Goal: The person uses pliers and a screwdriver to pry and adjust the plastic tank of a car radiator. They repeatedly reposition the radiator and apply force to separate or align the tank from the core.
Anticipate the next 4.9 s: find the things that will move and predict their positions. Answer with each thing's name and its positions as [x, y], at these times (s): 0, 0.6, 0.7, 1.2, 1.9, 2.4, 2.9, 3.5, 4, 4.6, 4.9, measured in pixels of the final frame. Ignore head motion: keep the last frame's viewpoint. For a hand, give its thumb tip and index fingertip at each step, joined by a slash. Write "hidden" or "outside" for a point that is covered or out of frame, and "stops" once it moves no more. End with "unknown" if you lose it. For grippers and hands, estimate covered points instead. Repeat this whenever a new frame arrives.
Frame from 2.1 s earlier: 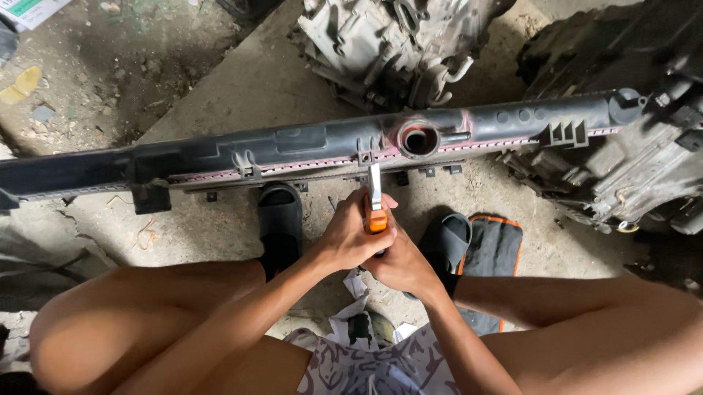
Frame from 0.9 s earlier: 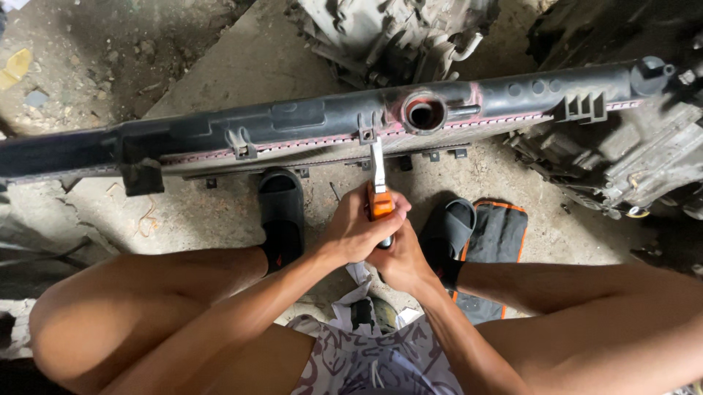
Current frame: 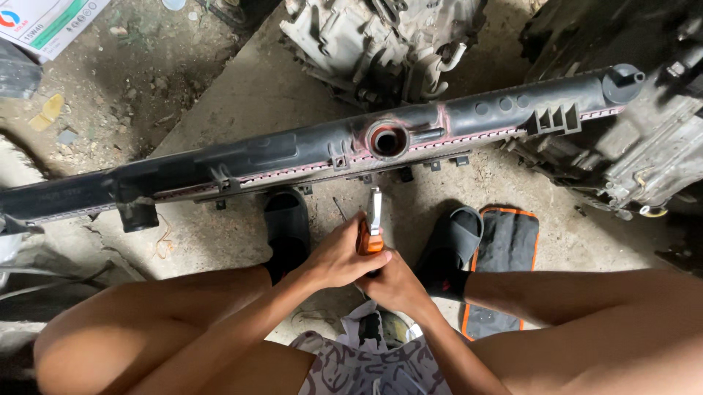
car radiator with black plastic tank: [313, 154] [313, 154] [313, 154] [314, 146] [312, 135] [309, 136] stops
orange-handled pliers: [373, 234] [383, 230] [381, 229] [373, 232] [364, 212] [366, 211] [366, 207] [362, 214] [347, 223] [338, 198] [331, 220]
left hand: [388, 256]/[371, 234] [385, 260]/[361, 246] [378, 262]/[359, 247] [299, 175]/[277, 118] [290, 164]/[272, 121] [288, 161]/[278, 107] [287, 162]/[276, 111] [268, 165]/[273, 99] [257, 171]/[258, 108] [256, 167]/[261, 105] [236, 180]/[230, 109]
right hand: [360, 277]/[357, 261] [370, 273]/[364, 261] [369, 269]/[365, 251] [354, 237]/[362, 231] [353, 205]/[356, 189] [359, 205]/[360, 189] [360, 196]/[360, 183] [351, 216]/[358, 211] [323, 210]/[324, 203] [335, 205]/[333, 192] [314, 212]/[320, 207]

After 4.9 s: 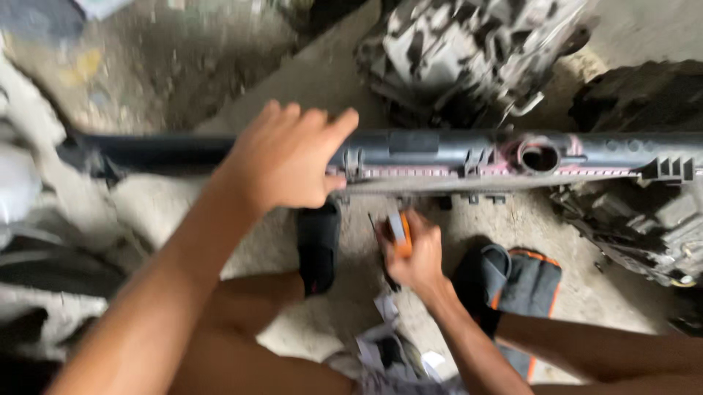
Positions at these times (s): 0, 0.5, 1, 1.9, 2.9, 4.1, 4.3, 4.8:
orange-handled pliers: [400, 237] [387, 221] [382, 223] [392, 238] [375, 226] [372, 230] stops
left hand: [333, 184]/[350, 117] [327, 178]/[357, 121] [335, 177]/[357, 125] [345, 193]/[344, 115] [365, 198]/[348, 127] [370, 207]/[344, 123] [371, 205]/[345, 120] [367, 204]/[336, 138]
right hand: [383, 226]/[391, 223] [384, 229]/[387, 212] [370, 227]/[378, 224] [383, 276]/[373, 251] [361, 255]/[359, 224] [360, 280]/[360, 227] [360, 275]/[370, 229] [353, 278]/[351, 242]

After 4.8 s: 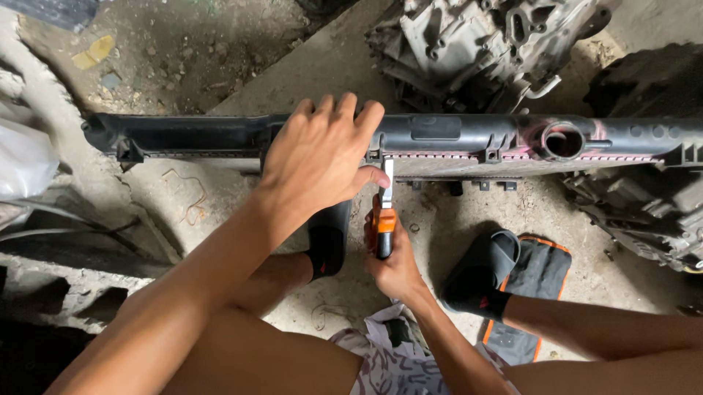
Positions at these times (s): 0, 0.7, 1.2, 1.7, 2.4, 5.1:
orange-handled pliers: [386, 214] [391, 217] [380, 214] [379, 207] [374, 204] [376, 199]
left hand: [384, 185]/[356, 119] [380, 186]/[364, 112] [377, 189]/[362, 105] [373, 186]/[359, 105] [370, 180]/[362, 100] [377, 166]/[369, 96]
right hand: [368, 258]/[366, 224] [373, 273]/[373, 220] [365, 256]/[367, 208] [368, 241]/[376, 195] [361, 242]/[371, 204] [355, 245]/[359, 212]

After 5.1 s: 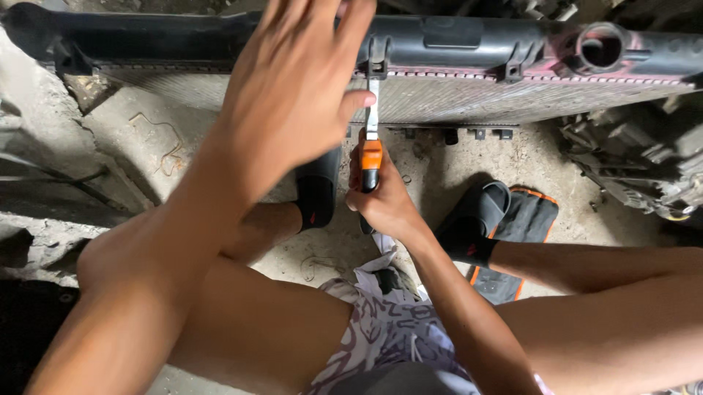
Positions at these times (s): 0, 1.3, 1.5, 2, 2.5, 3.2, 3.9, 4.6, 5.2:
car radiator with black plastic tank: [445, 60] [420, 62] stops
left hand: [376, 97]/outside [382, 151]/[367, 121] [383, 154]/[367, 120] [387, 148]/[365, 120] [386, 150]/[368, 121] [393, 167]/[387, 165] [380, 170]/[375, 152] [375, 166]/[370, 147] [375, 163]/[369, 159]
right hand: [348, 196]/[352, 160] [344, 194]/[343, 178] [344, 202]/[342, 184] [341, 204]/[341, 183] [340, 195]/[341, 176] [357, 218]/[357, 175] [346, 211]/[347, 193] [338, 206]/[339, 191] [337, 213]/[341, 168]

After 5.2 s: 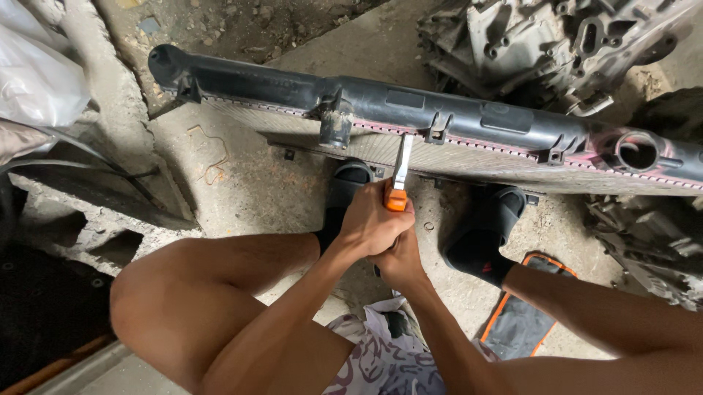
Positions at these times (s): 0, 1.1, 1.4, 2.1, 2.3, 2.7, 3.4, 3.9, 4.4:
orange-handled pliers: [397, 193] [444, 219] [460, 215] [469, 215] [469, 216] [480, 219] [478, 214] [484, 213] [490, 217]
left hand: [412, 211]/[405, 207] [457, 238]/[446, 212] [473, 235]/[463, 209] [481, 234]/[481, 212] [482, 237]/[484, 224] [499, 241]/[490, 231] [493, 237]/[488, 212] [501, 237]/[495, 209] [509, 240]/[501, 220]
right hand: [366, 251]/[377, 210] [411, 266]/[414, 243] [422, 263]/[425, 244] [433, 254]/[433, 239] [430, 256]/[434, 235] [441, 277]/[446, 250] [443, 262]/[444, 240] [446, 263]/[450, 240] [446, 269]/[454, 240]

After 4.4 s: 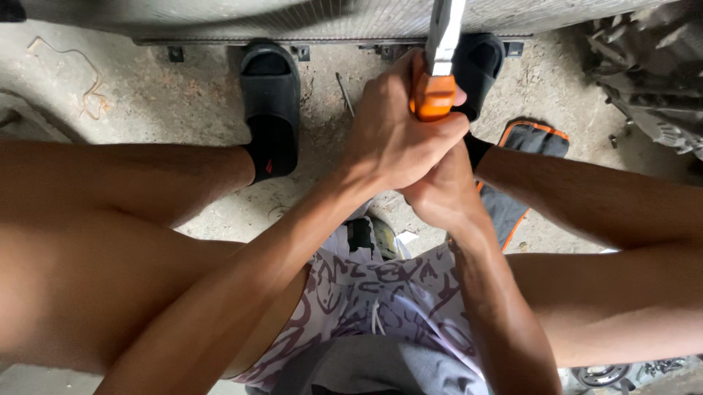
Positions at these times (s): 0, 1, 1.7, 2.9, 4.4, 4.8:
orange-handled pliers: [435, 86] [427, 113] [444, 110] [440, 118] hidden [326, 167]
left hand: [459, 116]/[449, 87] [446, 137]/[443, 103] [473, 129]/[457, 95] [462, 140]/[452, 114] [387, 150]/[380, 144] [271, 276]/[258, 245]
right hand: [388, 171]/[392, 130] [387, 182]/[397, 135] [403, 187]/[410, 139] [394, 194]/[398, 153] [363, 251]/[355, 221] [376, 248]/[361, 215]

